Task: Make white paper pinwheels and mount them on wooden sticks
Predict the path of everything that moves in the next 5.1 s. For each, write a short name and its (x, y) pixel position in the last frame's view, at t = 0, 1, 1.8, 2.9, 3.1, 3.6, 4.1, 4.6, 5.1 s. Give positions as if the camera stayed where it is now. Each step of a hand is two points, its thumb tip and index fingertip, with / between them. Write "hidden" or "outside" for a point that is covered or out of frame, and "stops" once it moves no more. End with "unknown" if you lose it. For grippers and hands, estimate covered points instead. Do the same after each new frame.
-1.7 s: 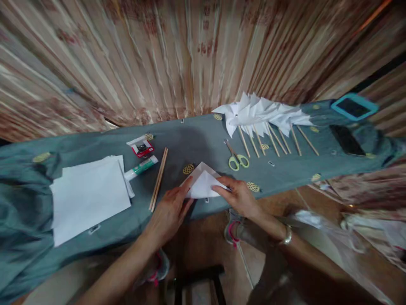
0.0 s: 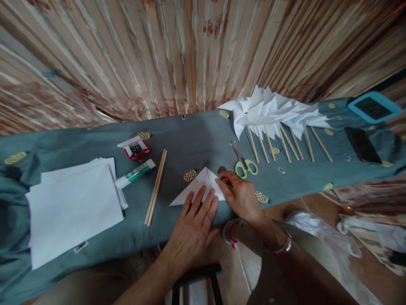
left hand: (220, 226)/(219, 201) (216, 227)/(218, 200) (217, 227)/(217, 200) (215, 224)/(215, 197) (214, 224)/(215, 196) (212, 225)/(216, 199) (211, 224)/(216, 198) (196, 227)/(199, 202) (177, 230)/(177, 207)
right hand: (219, 180)/(218, 175) (219, 180)/(218, 177) (211, 190)/(202, 179) (216, 197)/(219, 175) (215, 197)/(220, 174) (239, 196)/(237, 173) (232, 206)/(218, 201) (229, 207)/(220, 205) (230, 207)/(221, 204)

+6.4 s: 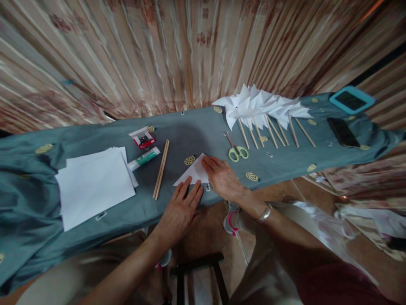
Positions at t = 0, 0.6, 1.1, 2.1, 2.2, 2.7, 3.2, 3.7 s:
creased white paper square: (198, 172) (201, 170) (203, 172) (204, 178) (204, 179) (204, 179) (205, 176) (206, 176)
left hand: (197, 211)/(203, 189) (192, 193)/(187, 167) (186, 184)/(190, 162) (191, 191)/(198, 179) (193, 193)/(199, 178) (198, 204)/(201, 182) (197, 206)/(201, 180) (188, 191)/(188, 173)
right hand: (208, 173)/(201, 161) (211, 163)/(205, 154) (213, 164)/(212, 163) (213, 189)/(209, 169) (213, 190)/(208, 170) (212, 190)/(207, 172) (237, 157)/(234, 149) (237, 156)/(238, 150)

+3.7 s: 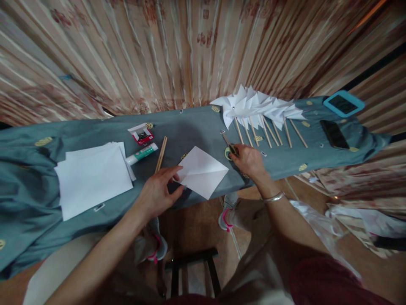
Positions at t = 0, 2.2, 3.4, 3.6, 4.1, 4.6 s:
creased white paper square: (201, 172) hidden (170, 123) (169, 122) (161, 114) (165, 118)
green-handled scissors: (230, 147) (192, 170) (191, 170) (189, 170) (188, 170) (192, 170)
right hand: (232, 154)/(233, 149) (192, 176)/(183, 171) (192, 177)/(181, 173) (192, 177)/(181, 175) (190, 179)/(180, 172) (194, 178)/(183, 169)

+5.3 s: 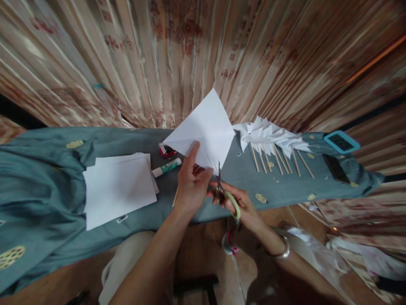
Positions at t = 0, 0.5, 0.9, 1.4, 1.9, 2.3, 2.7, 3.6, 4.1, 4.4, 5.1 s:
right hand: (224, 203)/(210, 185) (230, 204)/(213, 187) (229, 202)/(211, 188) (227, 202)/(211, 188) (226, 202)/(211, 189) (224, 202)/(210, 189) (224, 202)/(209, 190) (221, 201)/(208, 194) stops

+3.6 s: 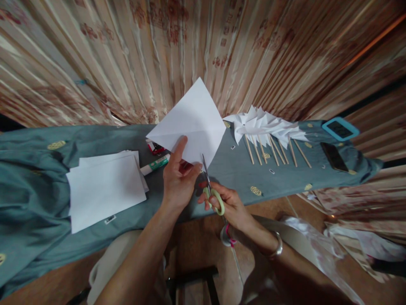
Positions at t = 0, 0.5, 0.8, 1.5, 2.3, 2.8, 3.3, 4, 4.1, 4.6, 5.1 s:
creased white paper square: (191, 127) (191, 128) (191, 128) (196, 130) (202, 133) (202, 134) (202, 133) (198, 133) (200, 133) (200, 133) (204, 136)
green-handled scissors: (209, 186) (210, 187) (209, 187) (211, 187) (215, 184) (215, 183) (215, 184) (214, 185) (214, 185) (215, 185) (217, 183)
right hand: (209, 198)/(198, 191) (208, 198)/(199, 192) (208, 198)/(199, 192) (209, 200)/(200, 191) (214, 194)/(204, 190) (213, 193)/(203, 187) (213, 193)/(203, 188) (212, 194)/(203, 188) (212, 194)/(203, 188) (213, 194)/(203, 186) (217, 192)/(207, 189)

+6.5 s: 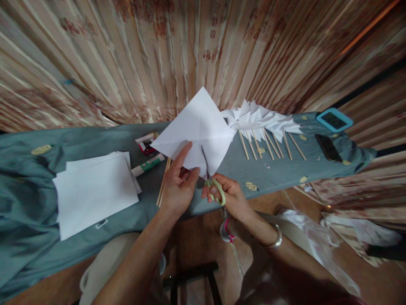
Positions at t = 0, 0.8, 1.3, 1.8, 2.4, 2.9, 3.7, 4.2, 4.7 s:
creased white paper square: (197, 136) (198, 137) (173, 128) (204, 156) (222, 157) (194, 148) (177, 135) (179, 137) (179, 137)
green-handled scissors: (210, 179) (209, 179) (211, 197) (259, 151) (255, 151) (229, 155) (208, 188) stops
left hand: (200, 169)/(193, 144) (199, 169)/(192, 145) (185, 158)/(172, 135) (197, 165)/(194, 153) (198, 163)/(194, 148) unknown
right hand: (208, 189)/(206, 191) (207, 188)/(205, 193) (211, 212)/(204, 204) (251, 157)/(247, 154) (239, 158)/(244, 152) (217, 164)/(220, 159) (205, 201)/(197, 195) stops

